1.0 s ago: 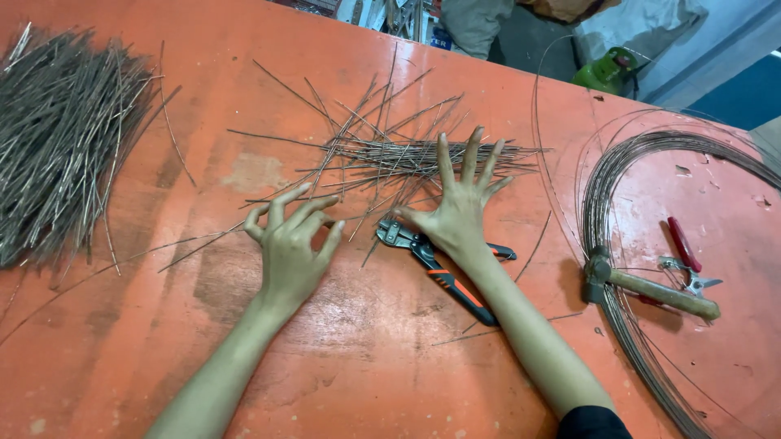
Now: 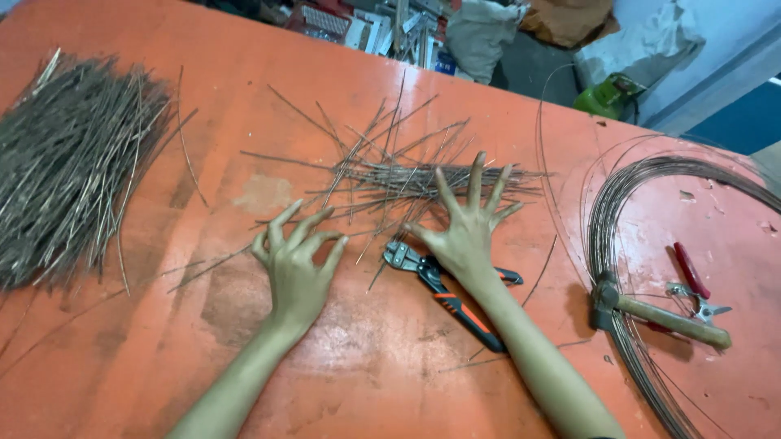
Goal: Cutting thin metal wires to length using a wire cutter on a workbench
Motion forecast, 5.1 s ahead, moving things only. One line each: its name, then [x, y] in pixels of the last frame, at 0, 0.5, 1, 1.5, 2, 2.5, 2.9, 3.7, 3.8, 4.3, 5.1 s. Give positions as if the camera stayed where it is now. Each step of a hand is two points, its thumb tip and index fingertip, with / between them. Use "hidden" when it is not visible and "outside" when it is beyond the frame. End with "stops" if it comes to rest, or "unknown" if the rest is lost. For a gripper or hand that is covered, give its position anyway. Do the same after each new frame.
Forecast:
long thin wire strand: [249, 252] [254, 248] [261, 244] [259, 241] [263, 232] [266, 232] [258, 238] [256, 248] [253, 252] [248, 254] [256, 254]
left hand: [345, 237]/[341, 239] [345, 239]/[336, 241] [343, 236]/[335, 239] [347, 240]/[340, 243] [351, 230]/[342, 232] [354, 232]/[345, 236] [352, 236]/[341, 240] [370, 238]/[344, 248] [364, 237]/[339, 250] [363, 238]/[337, 253] [367, 242]/[340, 253]
right hand: [401, 230]/[433, 172] [401, 227]/[429, 193] [404, 223]/[433, 203] [406, 227]/[438, 174] [408, 218]/[441, 165] [403, 227]/[443, 160] [403, 232]/[448, 161] [417, 230]/[476, 168] [411, 233]/[474, 167] [413, 226]/[479, 166] [414, 237]/[478, 174]

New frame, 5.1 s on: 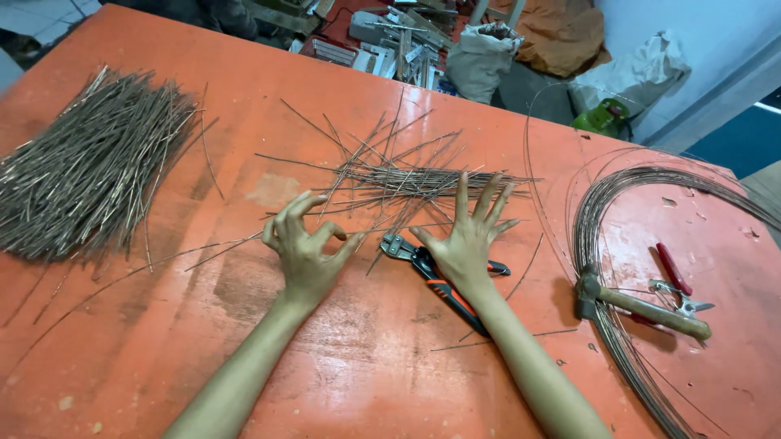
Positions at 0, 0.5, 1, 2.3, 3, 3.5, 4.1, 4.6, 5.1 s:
black and orange wire cutter: [439, 278] [439, 278] [439, 278] [439, 278] [439, 278] [439, 278] [444, 278] [449, 267] [439, 253]
right hand: [407, 229]/[463, 171] [410, 227]/[459, 173] [411, 227]/[456, 176] [406, 233]/[456, 175] [410, 230]/[455, 175] [412, 227]/[453, 175] [440, 314]/[466, 255] [461, 287]/[457, 265] [445, 286]/[421, 265]

